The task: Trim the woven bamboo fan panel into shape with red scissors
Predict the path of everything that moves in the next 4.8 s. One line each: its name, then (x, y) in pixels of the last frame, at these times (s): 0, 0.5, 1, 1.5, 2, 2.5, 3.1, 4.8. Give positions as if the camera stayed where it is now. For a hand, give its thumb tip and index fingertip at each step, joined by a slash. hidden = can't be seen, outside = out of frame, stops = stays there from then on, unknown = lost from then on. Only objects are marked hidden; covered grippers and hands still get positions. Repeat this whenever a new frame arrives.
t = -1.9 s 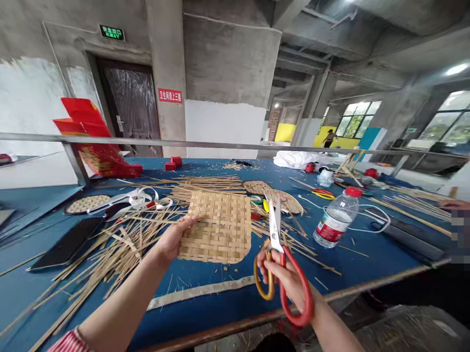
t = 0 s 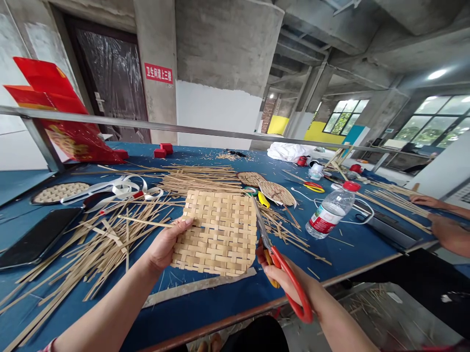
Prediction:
woven bamboo fan panel: (217, 233) (215, 234) (213, 236) (211, 238) (209, 239) (208, 240) (209, 223) (207, 225)
large scissors with red and yellow handles: (273, 254) (274, 254) (279, 258) (278, 258) (279, 257) (278, 256) (280, 247) (272, 244)
right hand: (264, 267)/(256, 254) (262, 255)/(275, 274) (267, 261)/(278, 275) (265, 258)/(281, 276) (269, 259)/(285, 272) (267, 256)/(285, 272) (271, 256)/(268, 259) (262, 249)/(269, 259)

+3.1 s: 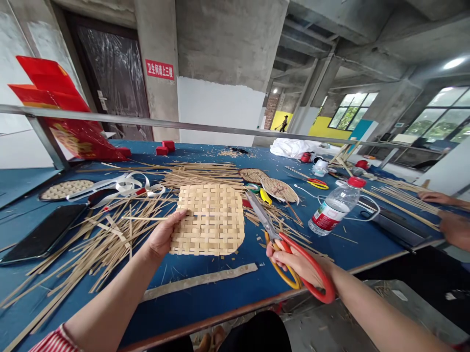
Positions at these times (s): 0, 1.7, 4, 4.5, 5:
woven bamboo fan panel: (209, 219) (208, 221) (210, 244) (210, 247) (209, 251)
large scissors with red and yellow handles: (281, 243) (273, 241) (280, 254) (282, 257) (284, 259)
left hand: (187, 212)/(190, 213) (186, 212)/(191, 213) (192, 225)/(197, 227) (193, 228)/(199, 227) (192, 229)/(199, 231)
right hand: (271, 252)/(269, 255) (262, 245)/(269, 255) (277, 267)/(271, 268) unknown

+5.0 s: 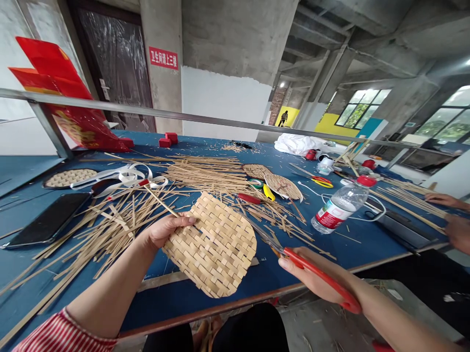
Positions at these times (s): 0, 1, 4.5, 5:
woven bamboo fan panel: (211, 243) (209, 206) (200, 287) (198, 289)
large scissors with red and yellow handles: (288, 255) (267, 232) (268, 265) (263, 263)
left hand: (196, 222)/(202, 223) (188, 202)/(193, 201) (197, 252)/(195, 254) (196, 253)/(196, 254)
right hand: (279, 257)/(299, 269) (256, 234)/(257, 244) (264, 272)/(270, 283) (256, 265)/(274, 284)

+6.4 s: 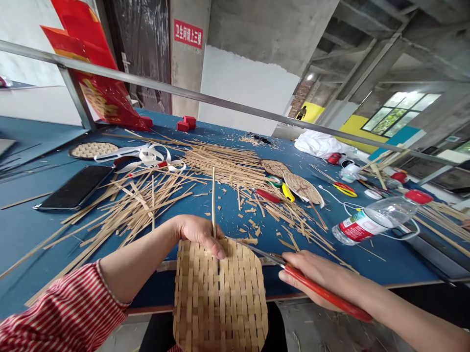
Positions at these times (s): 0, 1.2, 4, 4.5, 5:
woven bamboo fan panel: (220, 296) (220, 300) (238, 264) stops
large scissors with red and yellow handles: (288, 268) (285, 273) hidden hidden (307, 255)
left hand: (224, 262)/(222, 261) (219, 265)/(226, 263) (225, 223)/(228, 227) stops

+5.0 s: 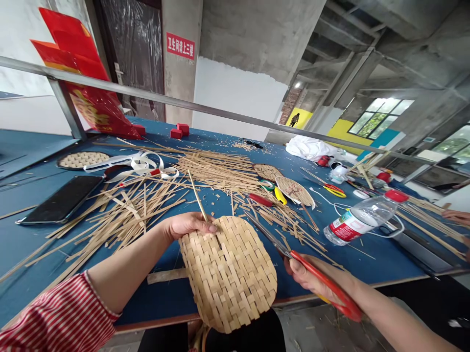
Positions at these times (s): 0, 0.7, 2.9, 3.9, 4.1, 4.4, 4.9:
woven bamboo fan panel: (229, 272) (241, 203) (258, 250) (232, 239) (233, 242) (234, 245) (233, 247)
large scissors with red and yellow handles: (295, 257) (294, 219) (314, 254) (303, 256) stops
left hand: (215, 230)/(217, 234) (213, 197)/(219, 195) (237, 214)/(240, 210) (218, 207)/(218, 207) (219, 207)/(219, 208) (222, 210)/(223, 211) (223, 210)/(224, 213)
right hand: (286, 260)/(298, 275) (276, 215)/(277, 213) (291, 250)/(288, 254) (296, 260)/(292, 264) (295, 261)/(289, 260) (294, 265)/(289, 264) (294, 252)/(288, 245)

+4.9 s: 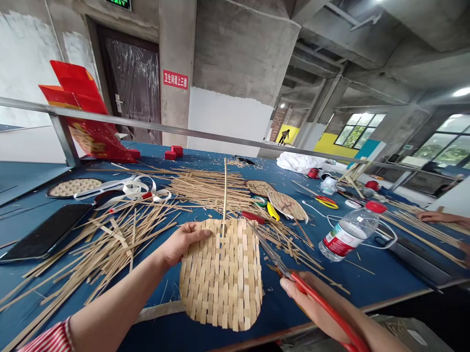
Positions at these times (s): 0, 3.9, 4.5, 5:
woven bamboo fan panel: (221, 273) (218, 298) stops
large scissors with red and yellow handles: (296, 279) hidden (291, 296) (289, 294)
left hand: (210, 232)/(212, 235) (217, 250)/(219, 256) stops

